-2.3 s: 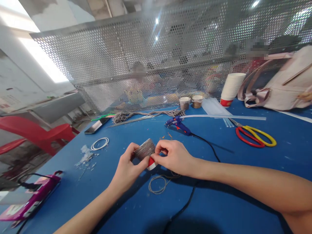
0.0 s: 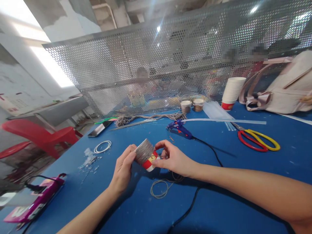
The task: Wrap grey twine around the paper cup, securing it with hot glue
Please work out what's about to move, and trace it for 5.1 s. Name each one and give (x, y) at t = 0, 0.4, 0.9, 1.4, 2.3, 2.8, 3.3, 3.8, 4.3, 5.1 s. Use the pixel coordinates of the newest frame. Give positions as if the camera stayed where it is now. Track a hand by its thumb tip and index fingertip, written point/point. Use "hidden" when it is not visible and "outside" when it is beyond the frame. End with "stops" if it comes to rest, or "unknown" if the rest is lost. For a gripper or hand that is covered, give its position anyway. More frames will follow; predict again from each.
red and white paper cup wrapped in grey twine: (147, 155) (154, 148) (155, 149) (153, 149) (151, 150) (145, 152) stops
blue hot glue gun: (179, 127) (179, 127) (179, 127) (179, 127) (179, 127) (179, 127) (179, 127) (179, 127) (177, 127) (166, 153)
left hand: (132, 151)/(136, 162) (143, 154)/(150, 147) (152, 159)/(153, 148) (152, 158)/(152, 148) (149, 157)/(148, 147) (143, 157)/(140, 148) (142, 156)/(137, 150) (143, 155)/(140, 152) (144, 157)/(141, 152) (144, 157)/(141, 154)
right hand: (150, 166)/(153, 150) (154, 163)/(155, 146) (155, 163)/(156, 147) (155, 162)/(154, 147) (152, 165)/(153, 147) (153, 173)/(154, 151) (158, 172)/(155, 166) (186, 184)/(180, 178) (180, 134)/(179, 131) (168, 164)/(170, 161)

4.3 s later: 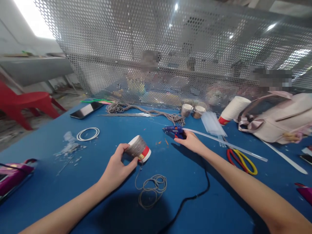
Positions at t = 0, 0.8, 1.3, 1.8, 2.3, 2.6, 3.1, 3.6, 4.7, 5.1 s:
blue hot glue gun: (175, 132) (163, 162) (162, 164) (163, 164) (163, 165) (165, 161) (166, 161) (165, 161) (175, 137) (165, 129)
right hand: (175, 138)/(174, 134) (160, 170)/(162, 166) (160, 172)/(162, 168) (161, 170)/(163, 168) (161, 171)/(163, 169) (162, 167)/(165, 167) (162, 167)/(167, 168) (161, 167)/(165, 169) (170, 141)/(171, 149) (164, 131)/(164, 130)

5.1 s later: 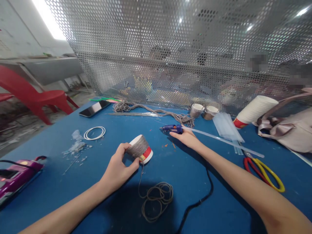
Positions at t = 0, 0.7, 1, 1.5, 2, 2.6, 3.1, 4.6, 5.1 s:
red and white paper cup wrapped in grey twine: (141, 149) (142, 150) (139, 148) (143, 155) (143, 158) (143, 159) (143, 158) (147, 150) (141, 151)
length of grey twine: (157, 198) (157, 199) (154, 204) (159, 200) stops
left hand: (137, 156)/(133, 151) (137, 161)/(135, 155) (135, 158)/(134, 155) (142, 162)/(140, 155) (144, 163)/(142, 157) (141, 162)/(139, 159) (141, 162)/(138, 158) (140, 162)/(145, 149) (138, 158)/(138, 154)
right hand: (171, 133)/(171, 131) (149, 175)/(149, 161) (142, 173)/(143, 168) (151, 161)/(149, 164) (152, 160)/(151, 164) (151, 161)/(152, 165) (152, 159)/(152, 162) (147, 164)/(151, 140) (146, 164)/(149, 146)

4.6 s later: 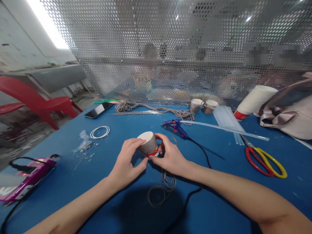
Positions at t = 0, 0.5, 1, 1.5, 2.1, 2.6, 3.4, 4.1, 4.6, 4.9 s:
red and white paper cup wrapped in grey twine: (149, 145) (143, 146) (144, 147) (141, 146) (142, 145) (132, 134) (133, 140) (130, 129) (139, 138) (145, 142)
length of grey twine: (163, 189) (162, 190) (160, 189) (159, 190) (160, 187) (159, 191) (164, 190) (164, 182) (165, 184) (170, 180)
left hand: (143, 155)/(146, 143) (141, 152)/(141, 148) (140, 154)/(140, 150) (140, 153)/(135, 152) (141, 151)/(136, 152) (130, 141)/(124, 141) (135, 144)/(129, 146) (131, 132)/(124, 134) (142, 141)/(135, 142) (162, 147)/(161, 136)
right hand: (150, 157)/(152, 136) (149, 158)/(151, 141) (150, 152)/(152, 154) (152, 151)/(151, 153) (152, 143)/(151, 146) (167, 174)/(159, 168) (141, 155)/(139, 152) outside (117, 86)/(116, 90) (49, 140)/(79, 140)

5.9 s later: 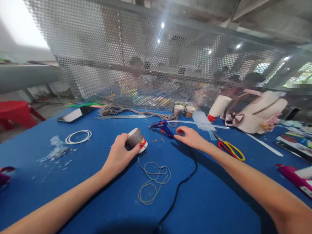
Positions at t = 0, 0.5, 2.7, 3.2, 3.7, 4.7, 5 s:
red and white paper cup wrapped in grey twine: (137, 140) (134, 148) hidden hidden (134, 149) (133, 140) (133, 139)
blue hot glue gun: (162, 127) (160, 127) (159, 130) (159, 129) (156, 127) (159, 137) (159, 141)
left hand: (138, 144)/(131, 145) (132, 151)/(127, 151) unknown
right hand: (173, 137)/(174, 134) (161, 133)/(162, 129) (160, 144)/(160, 134) (159, 141)/(159, 130) (154, 131)/(155, 132) (155, 147)/(158, 149) (153, 150)/(158, 152)

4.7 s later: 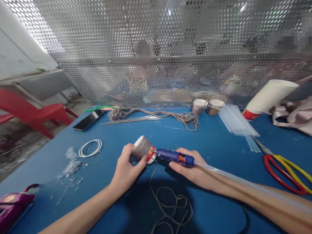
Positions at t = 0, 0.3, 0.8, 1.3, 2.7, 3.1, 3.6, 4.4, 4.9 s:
length of grey twine: (172, 208) (172, 208) (172, 207) (172, 206) (172, 206) (172, 206) (172, 206) (172, 201) (171, 202)
blue hot glue gun: (175, 157) (175, 162) (175, 161) (174, 164) (176, 155) (177, 153) (177, 154) (181, 132) (176, 128)
right hand: (170, 164)/(175, 164) (169, 168)/(174, 169) (169, 168)/(174, 168) (169, 168)/(175, 169) (171, 161)/(181, 166) (171, 159)/(182, 164) (171, 159)/(182, 164) (175, 137)/(179, 143) (175, 134)/(175, 130)

